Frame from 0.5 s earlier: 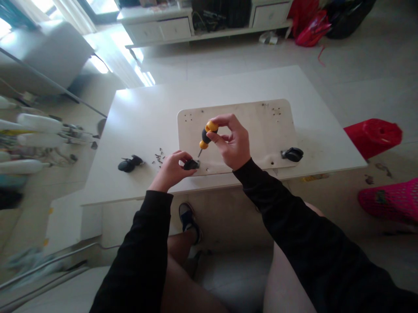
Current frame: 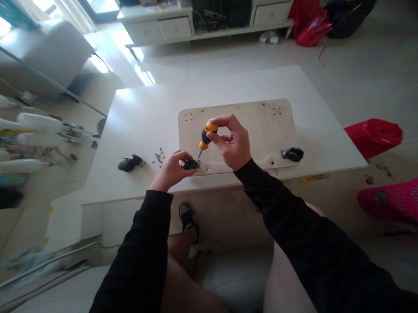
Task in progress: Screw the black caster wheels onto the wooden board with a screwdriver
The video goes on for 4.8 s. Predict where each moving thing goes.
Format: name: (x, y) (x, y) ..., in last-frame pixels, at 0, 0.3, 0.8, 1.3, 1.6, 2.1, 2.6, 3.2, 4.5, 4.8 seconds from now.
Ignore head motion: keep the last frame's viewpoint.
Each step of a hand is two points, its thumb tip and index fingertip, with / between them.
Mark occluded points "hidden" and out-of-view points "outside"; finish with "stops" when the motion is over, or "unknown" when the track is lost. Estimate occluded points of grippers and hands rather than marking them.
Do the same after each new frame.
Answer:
yellow and black screwdriver: (205, 140) (204, 143) (197, 147) (195, 145) (194, 149) (192, 151) (192, 153) (195, 149) stops
left hand: (196, 169)/(193, 162) (196, 169)/(193, 162) (196, 169)/(192, 163) (199, 159)/(195, 156) (198, 156)/(197, 155) (196, 157)/(195, 153) (197, 158)/(195, 157) (192, 171)/(193, 163) (194, 169)/(198, 161) (198, 163)/(198, 156)
right hand: (206, 133)/(208, 124) (204, 136)/(205, 128) (193, 150)/(192, 145) (188, 149)/(193, 148) (192, 151)/(187, 149) (193, 153)/(187, 152) (194, 156)/(190, 155) (194, 154)/(195, 153) stops

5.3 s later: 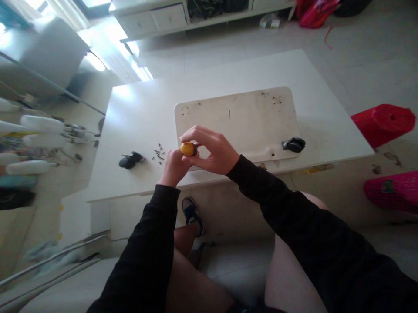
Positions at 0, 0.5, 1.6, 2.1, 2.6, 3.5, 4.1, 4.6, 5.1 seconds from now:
yellow and black screwdriver: (189, 150) (201, 126) (234, 112) (231, 115) (228, 117) (230, 111) (216, 130) (202, 143) (196, 146)
small metal screw: hidden hidden (171, 148) (192, 139) (192, 145) (196, 142) (190, 153) (182, 162) (180, 163)
left hand: (193, 155)/(192, 155) (175, 156)/(175, 141) (171, 148)/(170, 149) (190, 143)/(190, 137) (192, 146)/(193, 140) (196, 143)/(198, 139) (189, 164)/(190, 146) (183, 161)/(188, 143) (183, 161)/(189, 143)
right hand: (186, 154)/(181, 149) (197, 127)/(201, 107) (240, 101)/(253, 98) (242, 98)/(253, 102) (236, 101)/(250, 104) (236, 104)/(255, 92) (217, 130)/(233, 109) (203, 149)/(211, 129) (200, 153)/(199, 133)

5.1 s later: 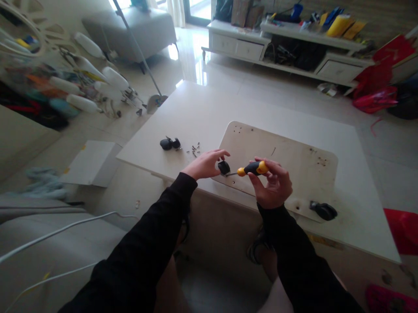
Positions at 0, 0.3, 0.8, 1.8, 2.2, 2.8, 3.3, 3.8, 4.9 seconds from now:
yellow and black screwdriver: (248, 170) (240, 169) (233, 171) (232, 174) (233, 173) (233, 173) (232, 174) (232, 175) (276, 158)
left hand: (216, 170)/(230, 158) (218, 170)/(231, 158) (220, 170)/(232, 159) (232, 177)/(230, 178) (233, 175)/(232, 176) (234, 175)/(234, 176) (233, 176)/(236, 176) (228, 176)/(236, 174) (194, 157)/(201, 150)
right hand: (246, 175)/(262, 163) (236, 175)/(245, 164) (237, 175)/(239, 168) (234, 177)/(241, 178) (238, 176)/(241, 169) (236, 175)/(240, 171) (234, 177)/(239, 173) (234, 180)/(238, 176) (284, 157)/(308, 149)

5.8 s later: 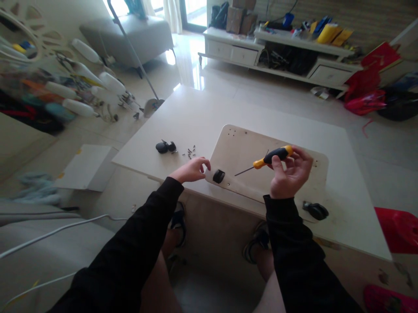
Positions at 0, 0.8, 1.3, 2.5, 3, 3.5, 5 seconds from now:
yellow and black screwdriver: (266, 160) (272, 157) (272, 156) (265, 154) (266, 153) (244, 149) (227, 155)
small metal screw: hidden hidden (207, 157) (219, 160) (220, 159) (214, 162) (207, 169)
left hand: (202, 176)/(209, 172) (190, 162)/(193, 163) (208, 157)/(207, 154) (222, 161)/(221, 156) (217, 162)/(220, 155) (211, 171)/(221, 172) (204, 172)/(216, 173)
right hand: (271, 157)/(291, 149) (275, 155)/(295, 148) (279, 154)/(301, 148) (278, 150)/(291, 152) (275, 148)/(292, 151) (244, 148)/(269, 139) (224, 157)/(244, 147)

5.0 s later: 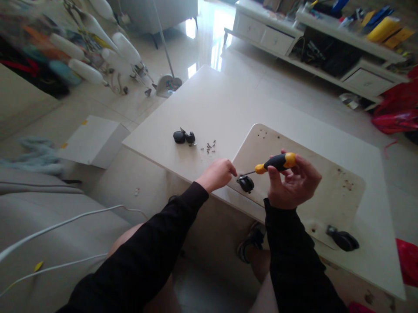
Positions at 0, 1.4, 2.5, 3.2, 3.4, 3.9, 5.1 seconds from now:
yellow and black screwdriver: (268, 166) (258, 172) (260, 173) stops
small metal screw: (238, 177) (230, 172) (234, 173) stops
left hand: (225, 174)/(238, 177) (229, 169)/(235, 172) (221, 178)/(226, 181) stops
right hand: (264, 168)/(293, 161) (268, 181)/(283, 168) (265, 178)/(281, 172) (274, 186)/(279, 173) (267, 180)/(279, 172) (266, 179)/(281, 175) (274, 180)/(291, 175)

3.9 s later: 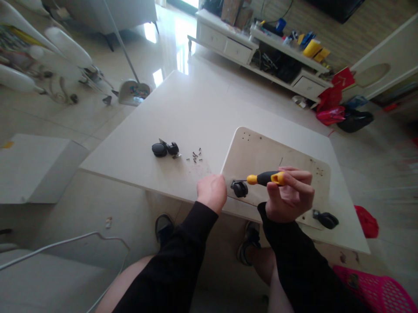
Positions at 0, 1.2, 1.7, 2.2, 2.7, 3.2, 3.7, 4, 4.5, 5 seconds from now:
left hand: (216, 187)/(221, 190) (216, 187)/(220, 189) (217, 186)/(218, 187) (238, 185)/(244, 179) (245, 179)/(248, 182) (224, 172)/(236, 165) (228, 176)/(238, 173) (234, 179)/(242, 178) stops
right hand: (266, 183)/(282, 178) (274, 182)/(292, 176) (264, 186)/(290, 181) (267, 185)/(290, 177) stops

